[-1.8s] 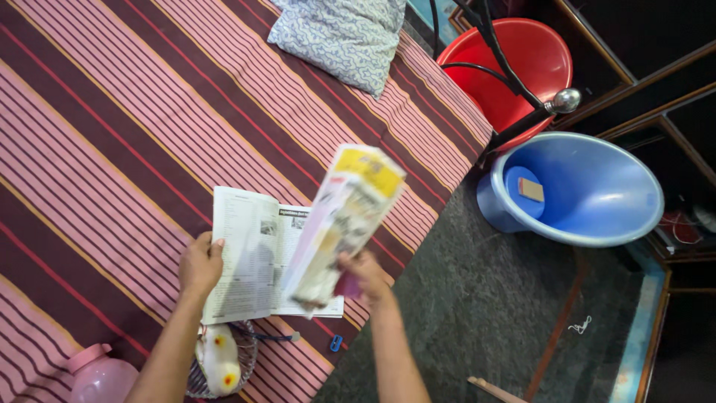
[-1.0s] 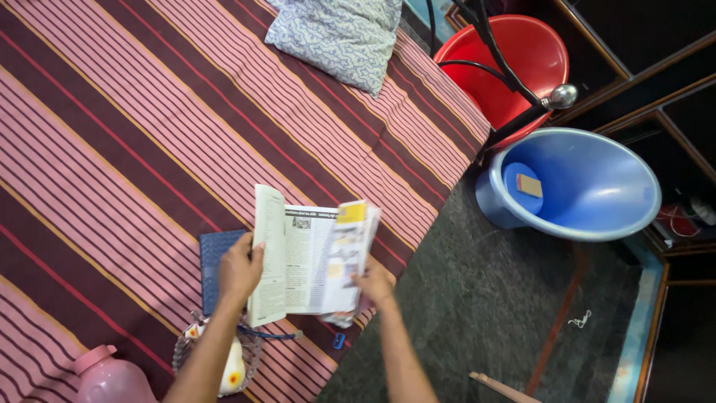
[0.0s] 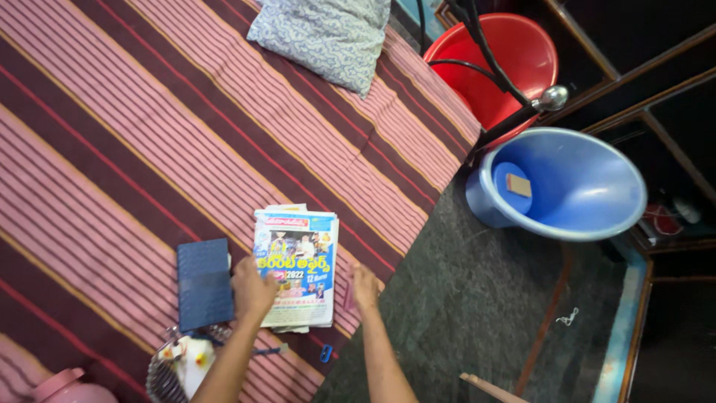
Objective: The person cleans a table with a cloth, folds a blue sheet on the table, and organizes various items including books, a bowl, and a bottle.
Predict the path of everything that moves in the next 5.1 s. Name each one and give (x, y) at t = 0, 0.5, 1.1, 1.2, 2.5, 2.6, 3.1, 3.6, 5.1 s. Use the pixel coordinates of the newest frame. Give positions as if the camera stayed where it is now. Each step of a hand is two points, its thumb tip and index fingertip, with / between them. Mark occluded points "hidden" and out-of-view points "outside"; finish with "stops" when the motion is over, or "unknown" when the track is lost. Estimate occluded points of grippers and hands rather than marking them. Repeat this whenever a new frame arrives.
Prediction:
colourful magazine: (295, 269) (303, 271) (353, 352) outside outside outside outside outside hidden
folded newspaper: (286, 208) (298, 208) (374, 261) (409, 299) hidden hidden hidden hidden hidden
small pink box: (350, 296) (372, 353) outside outside outside outside outside outside hidden
left hand: (275, 274)/(260, 255) (281, 280)/(270, 263) (327, 349)/(320, 331) (351, 385)/(345, 365) outside outside outside outside outside
right hand: (350, 265)/(346, 265) (329, 287)/(331, 281) (378, 374)/(382, 360) outside outside outside outside outside outside

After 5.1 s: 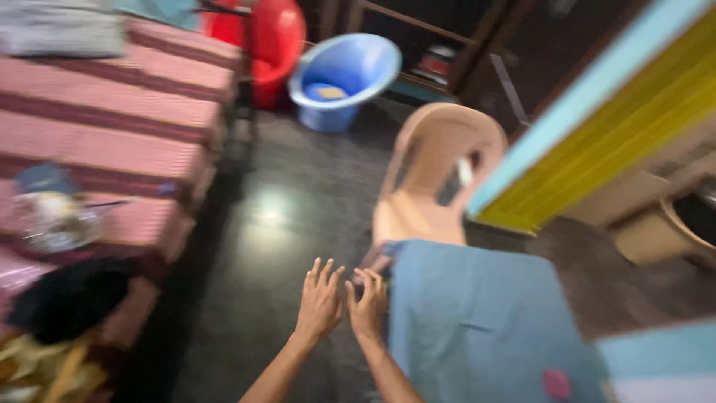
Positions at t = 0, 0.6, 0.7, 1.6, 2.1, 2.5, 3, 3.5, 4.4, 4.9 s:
white cow figurine with green base: (54, 215) (54, 215) (54, 215) (54, 215) (54, 215) (54, 215) (68, 242) (27, 230) outside outside
black cloth: (69, 298) (69, 298) (69, 298) (69, 298) (59, 338) (121, 290) (118, 240) (83, 225) outside (30, 198)
left hand: (339, 295)/(339, 267) (50, 284)/(22, 259) (21, 283)/outside (12, 264)/outside (19, 304)/(4, 293) (46, 286)/(33, 279) (86, 232)/(50, 259) (37, 230)/(49, 221) outside outside
right hand: (347, 284)/(357, 272) (83, 263)/(88, 245) (70, 257)/(74, 241) (32, 311)/(36, 292) (46, 362)/(69, 302) (143, 274)/(135, 259) (140, 227)/(134, 216) (99, 217)/(97, 203) outside/(3, 195) (12, 184)/(43, 175)

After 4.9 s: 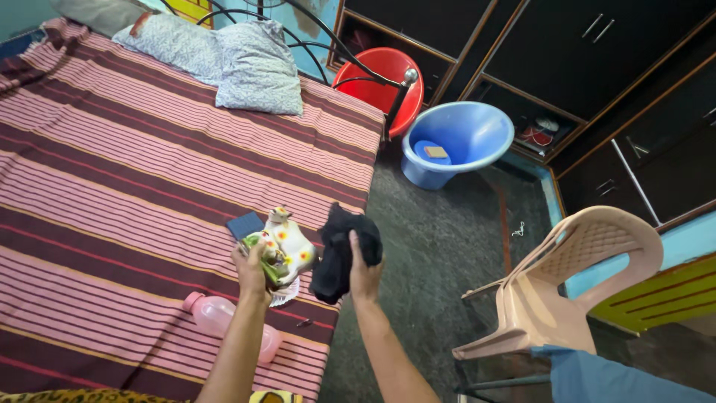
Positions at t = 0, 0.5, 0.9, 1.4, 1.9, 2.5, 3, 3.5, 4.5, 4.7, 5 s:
white cow figurine with green base: (280, 249) (279, 253) (262, 252) (247, 244) (256, 269) (291, 245) (316, 219) (308, 209) (294, 212) stops
clear ribbed glass dish: (283, 292) (283, 292) (283, 292) (283, 292) (283, 292) (283, 292) (283, 292) (280, 278) (248, 247) (252, 257) (249, 267)
black cloth: (342, 251) (307, 252) (303, 268) (275, 276) (291, 289) (320, 271) (334, 251) (328, 250) (287, 281) (279, 295) (280, 283)
left hand: (265, 242)/(262, 237) (284, 253)/(259, 242) (244, 247)/(238, 248) (242, 260)/(229, 255) (253, 269)/(238, 252) (277, 254)/(271, 246) (298, 261)/(293, 257) (268, 277)/(247, 272) (236, 260)/(234, 251) (218, 259)/(222, 252) (224, 260)/(221, 253)
right hand: (340, 238)/(346, 230) (306, 242)/(312, 222) (301, 269)/(301, 250) (289, 289)/(278, 265) (280, 267)/(282, 260) (311, 253)/(316, 246) (324, 235)/(335, 227) (317, 231)/(330, 214) (251, 273)/(258, 240) (260, 301)/(252, 285) (247, 285)/(242, 259)

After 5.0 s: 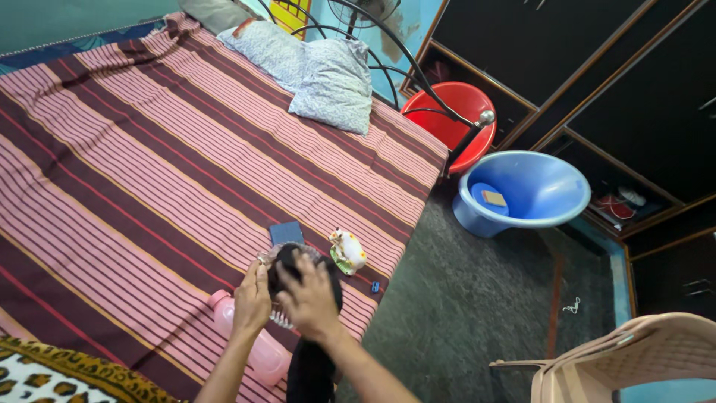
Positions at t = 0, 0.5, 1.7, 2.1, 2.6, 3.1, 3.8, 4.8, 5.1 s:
white cow figurine with green base: (347, 252) (347, 252) (347, 252) (347, 252) (347, 252) (347, 252) (348, 231) outside outside
clear ribbed glass dish: (283, 282) (281, 286) (284, 265) (309, 266) (301, 297) (275, 272) (291, 254) (525, 401) outside
black cloth: (310, 308) (315, 331) (314, 301) (328, 311) (308, 308) (311, 336) (320, 320) stops
left hand: (259, 267)/(259, 257) (262, 261)/(254, 246) (269, 263)/(282, 265) (276, 254)/(282, 256) (285, 269)/(295, 263) (261, 260)/(258, 246) (261, 254)/(265, 245) (470, 357)/(475, 342) outside
right hand: (276, 303)/(278, 272) (301, 297)/(307, 281) (295, 278)/(296, 253) (337, 245)/(340, 253) (315, 273)/(322, 250) (317, 308)/(305, 292) (342, 255)/(359, 234) (534, 397)/(578, 377) outside

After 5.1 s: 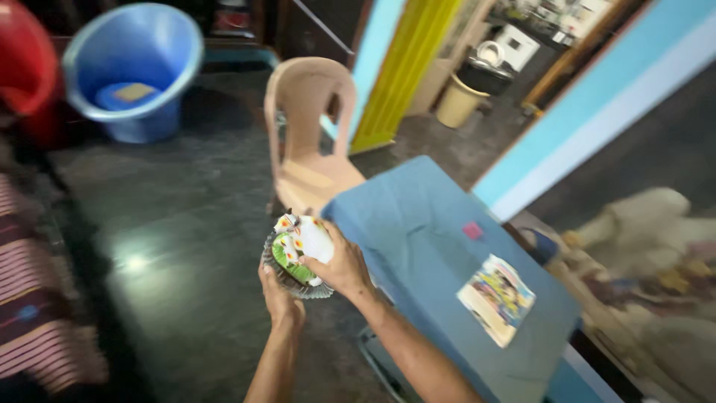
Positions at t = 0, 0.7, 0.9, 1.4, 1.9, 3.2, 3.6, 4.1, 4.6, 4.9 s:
white cow figurine with green base: (304, 246) (494, 226) (501, 225) (503, 221) (498, 223) (508, 241) hidden hidden hidden hidden
clear ribbed glass dish: (296, 266) (464, 252) (473, 247) (485, 241) (479, 242) (508, 246) hidden hidden hidden hidden
left hand: (266, 265)/(269, 249) (437, 265)/(429, 258) (449, 262)/(441, 255) (456, 254)/(446, 248) (458, 257)/(439, 250) (330, 266)/(309, 243) (133, 368)/(86, 354) outside outside outside
right hand: (301, 259)/(320, 219) (477, 248)/(481, 222) (485, 248)/(490, 224) (486, 244)/(491, 222) (484, 242)/(490, 221) (339, 260)/(348, 221) (135, 358)/(133, 307) outside outside outside

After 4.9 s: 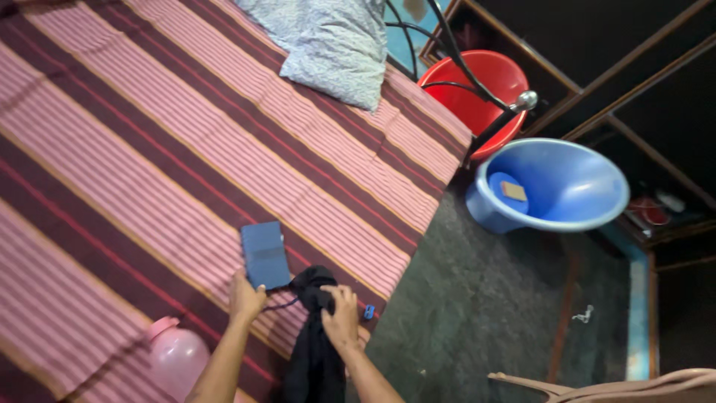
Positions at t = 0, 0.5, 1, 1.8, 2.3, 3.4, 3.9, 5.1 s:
black cloth: (317, 330) (327, 320) (310, 303) (270, 350) (277, 357) (344, 390) (344, 390) hidden
dark blue diary: (265, 255) (277, 260) (289, 327) (243, 332) (253, 326) (305, 337) (403, 395) outside
small blue sharpener: (368, 311) (368, 311) (368, 311) (368, 311) (368, 311) (362, 327) hidden hidden
left hand: (263, 284)/(243, 267) (282, 272)/(263, 263) (287, 338)/(283, 314) (240, 311)/(269, 292) (242, 303)/(274, 288) (292, 313)/(296, 309) (401, 367)/(401, 349) outside
right hand: (320, 313)/(320, 293) (346, 303)/(351, 288) (291, 280)/(296, 259) (268, 319)/(275, 290) (275, 368)/(278, 326) (355, 331)/(363, 321) (447, 355)/(416, 341) outside

